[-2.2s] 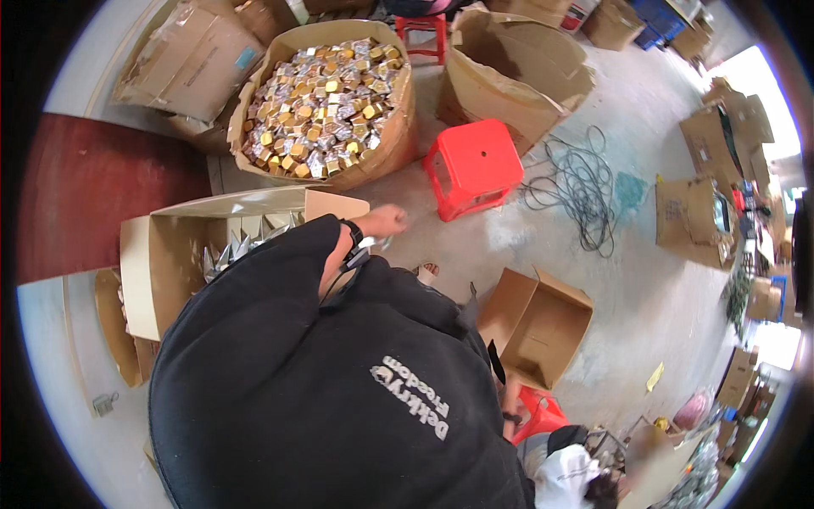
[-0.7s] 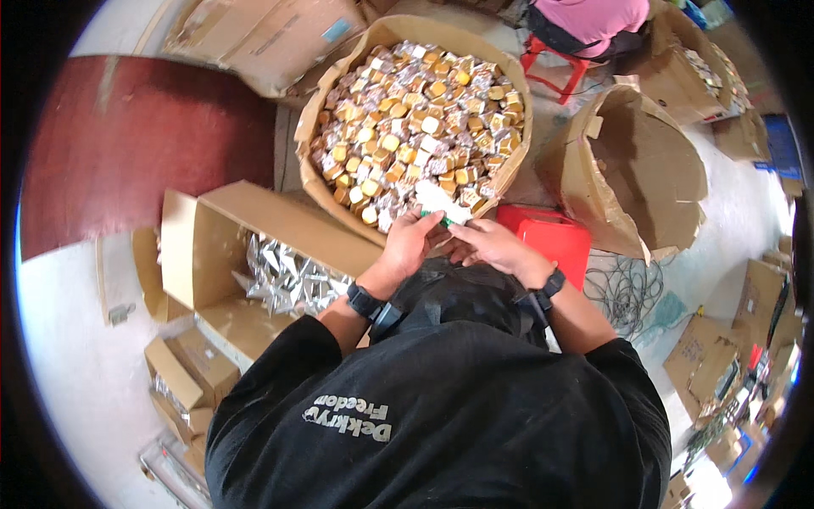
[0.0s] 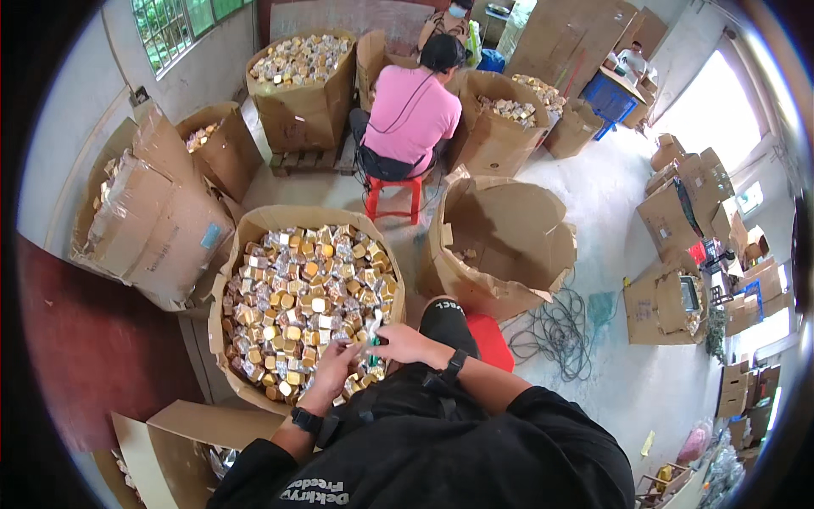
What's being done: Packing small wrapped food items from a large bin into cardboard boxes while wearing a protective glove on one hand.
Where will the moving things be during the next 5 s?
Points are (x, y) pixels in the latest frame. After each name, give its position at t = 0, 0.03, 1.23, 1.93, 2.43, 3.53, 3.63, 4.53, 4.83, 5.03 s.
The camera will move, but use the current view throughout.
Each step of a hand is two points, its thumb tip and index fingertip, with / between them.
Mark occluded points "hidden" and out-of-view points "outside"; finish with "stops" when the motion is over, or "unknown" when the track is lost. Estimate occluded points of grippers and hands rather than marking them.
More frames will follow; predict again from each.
white glove with green cuff: (371, 336) (372, 338) (384, 348) (378, 347) (393, 355) (394, 345) (394, 344) (395, 302) (375, 318) (381, 316)
left hand: (356, 344)/(354, 344) (359, 345)/(358, 344) (391, 358)/(389, 364) (399, 351)/(395, 350) (417, 356)/(413, 358) (406, 347)/(407, 352) (402, 346)/(402, 353) (391, 306)/(387, 312) (388, 315)/(386, 321) (388, 319)/(388, 323)
right hand: (370, 351)/(379, 341) (369, 350)/(378, 342) (391, 340)/(388, 339) (395, 351)/(389, 350) (423, 366)/(417, 360) (419, 340)/(413, 343) (418, 340)/(414, 344) (476, 256)/(458, 249) (564, 164)/(562, 167) (560, 125)/(558, 127)

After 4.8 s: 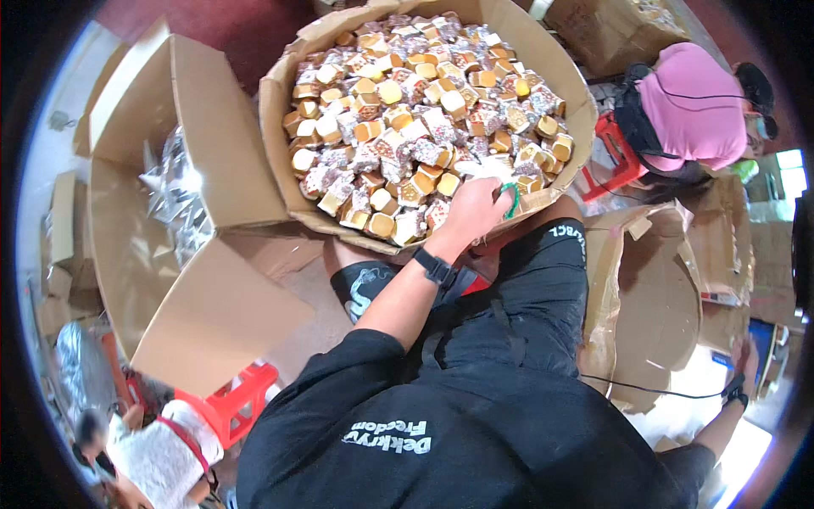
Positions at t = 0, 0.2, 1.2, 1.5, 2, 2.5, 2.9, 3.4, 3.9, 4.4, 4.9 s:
white glove with green cuff: (493, 179) (502, 187) (442, 238) (463, 211) (462, 197) (483, 149) (502, 147) (512, 137) (523, 149) (499, 161) (517, 165)
left hand: (511, 194)/(497, 200) (505, 198)/(494, 205) (459, 254)/(448, 258) (476, 219)/(463, 231) (495, 213)/(485, 219) (522, 205)/(512, 208) (525, 210)/(512, 214) (521, 213)/(509, 219) (534, 229)/(522, 231) (514, 235)/(503, 242) (520, 240)/(509, 242)
right hand: (749, 328)/(743, 328) (789, 295)/(782, 296) (481, 251)/(466, 250) (501, 228)/(478, 214) (492, 217)/(475, 207) (497, 162)/(491, 148) (513, 139)/(497, 130) (514, 135)/(506, 116) (520, 143)/(505, 122) (501, 133)/(468, 105) (532, 118)/(492, 128)

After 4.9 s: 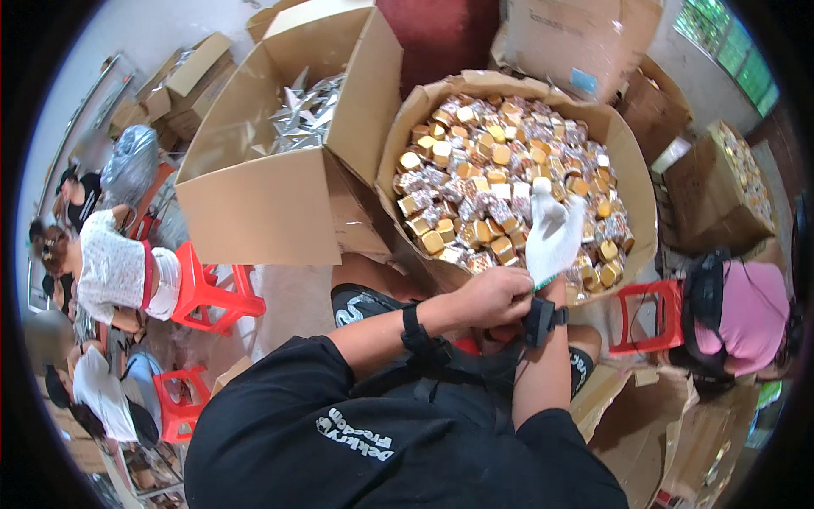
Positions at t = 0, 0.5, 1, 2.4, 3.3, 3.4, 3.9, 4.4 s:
white glove with green cuff: (553, 237) (558, 235) (541, 254) hidden hidden hidden hidden hidden
left hand: (526, 298)/(516, 295) (530, 296)/(515, 289) (528, 268)/(520, 254) (523, 287)/(527, 276) (543, 309)/(540, 303) (544, 314)/(541, 306) (537, 320)/(534, 317) (477, 158)/(485, 191)
right hand: (583, 208)/(548, 201) (592, 206)/(568, 206) (496, 255)/(495, 244) (486, 253)/(489, 243) (588, 209)/(575, 200) (586, 212)/(577, 203) (586, 216)/(564, 201) (511, 260)/(507, 241)

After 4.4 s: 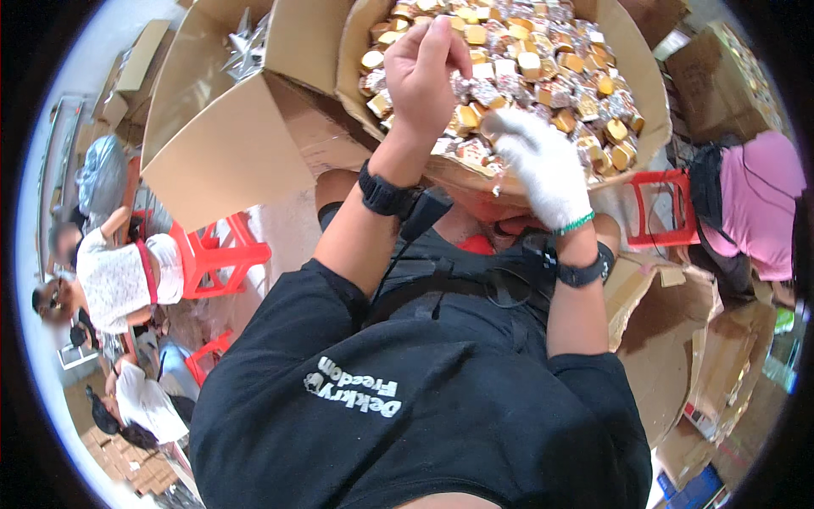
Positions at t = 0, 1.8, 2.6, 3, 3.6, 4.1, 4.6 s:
red plastic stool: (476, 247) (475, 250) (476, 258) (470, 237) (468, 240) (471, 281) (487, 268)
left hand: (437, 26)/(457, 63) (459, 253)/(461, 266) (486, 244)/(471, 247) (459, 240)/(448, 245) (443, 259)/(438, 262) (467, 280)/(467, 283) (487, 265)/(495, 267)
right hand: (506, 143)/(498, 122) (534, 168)/(544, 164) (524, 183)/(539, 196) (524, 170)/(541, 183) (523, 162)/(536, 176) (521, 179)/(524, 180) (520, 185)/(521, 186)

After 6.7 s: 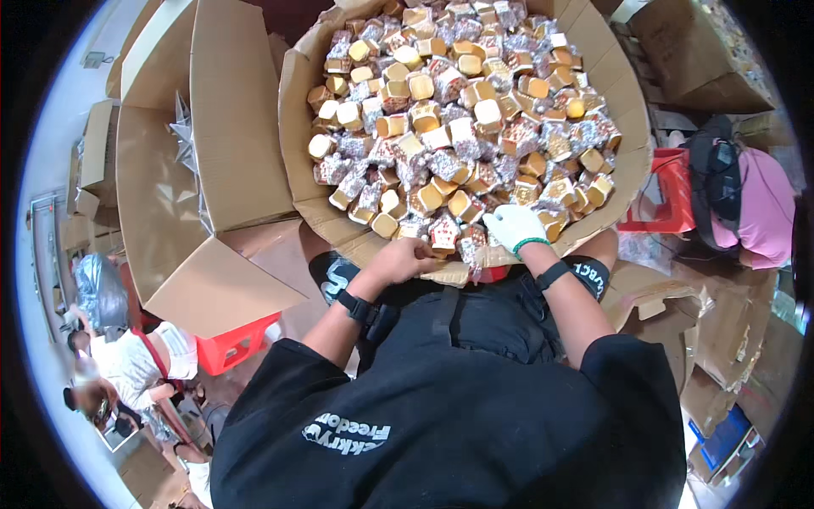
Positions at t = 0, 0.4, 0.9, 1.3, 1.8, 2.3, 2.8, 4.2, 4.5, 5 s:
small gingerbread house piece: hidden hidden hidden hidden (426, 196) (400, 184) (453, 100) (443, 144) (448, 153) (463, 168)
small gingerbread house piece: hidden hidden hidden hidden (483, 215) (502, 207) (496, 114) (467, 189) (470, 199) (462, 203)
left hand: (432, 264)/(427, 258) (434, 248)/(427, 243) (446, 217)/(436, 192) (448, 213)/(450, 182) (437, 215)/(439, 187) (410, 188)/(401, 176) (455, 118)/(465, 117) (432, 168)/(434, 156) (439, 175)/(438, 164) (448, 179)/(464, 171)
right hand: (487, 217)/(499, 222) (493, 188)/(505, 190) (469, 226)/(494, 211) (470, 222)/(489, 213) (466, 216)/(480, 207) (509, 189)/(501, 181) (492, 137)/(509, 118) (478, 185)/(483, 187) (484, 176)/(486, 193) (488, 184)/(492, 168)

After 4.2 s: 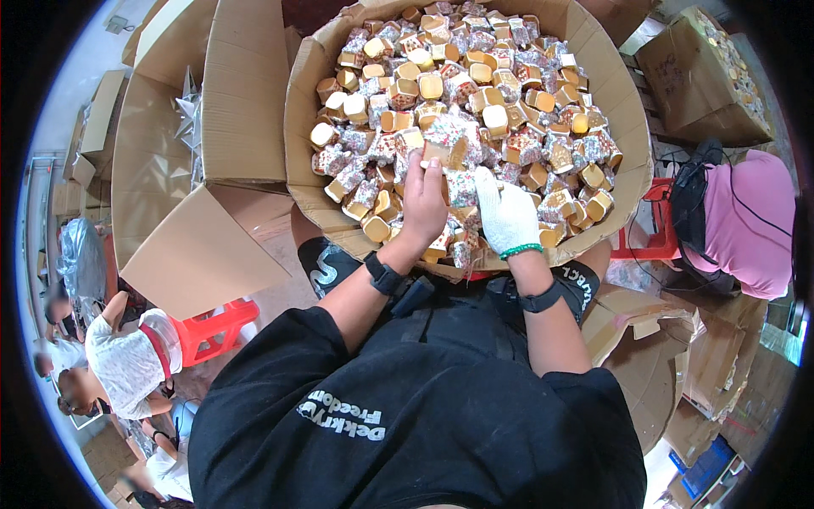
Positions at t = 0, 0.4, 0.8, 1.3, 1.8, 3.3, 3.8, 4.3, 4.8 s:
small gingerbread house piece: (445, 141) (450, 151) (463, 169) (472, 201) (463, 188) (645, 280) hidden hidden hidden
small gingerbread house piece: (466, 190) (468, 201) (459, 204) hidden hidden (666, 269) hidden hidden hidden
left hand: (433, 163)/(435, 154) (439, 171)/(439, 162) (447, 178)/(464, 173) (470, 217)/(463, 191) (467, 202)/(449, 184) (476, 217)/(472, 216) (476, 213)/(476, 213) (454, 184)/(444, 164) (448, 189)/(435, 157)
right hand: (477, 185)/(482, 189) (484, 177)/(484, 197) (487, 187)/(492, 172) (494, 172)/(495, 188) (497, 180)/(509, 180) (655, 279)/(674, 265) (582, 323)/(585, 316) (613, 303)/(616, 306) (459, 195)/(471, 184)

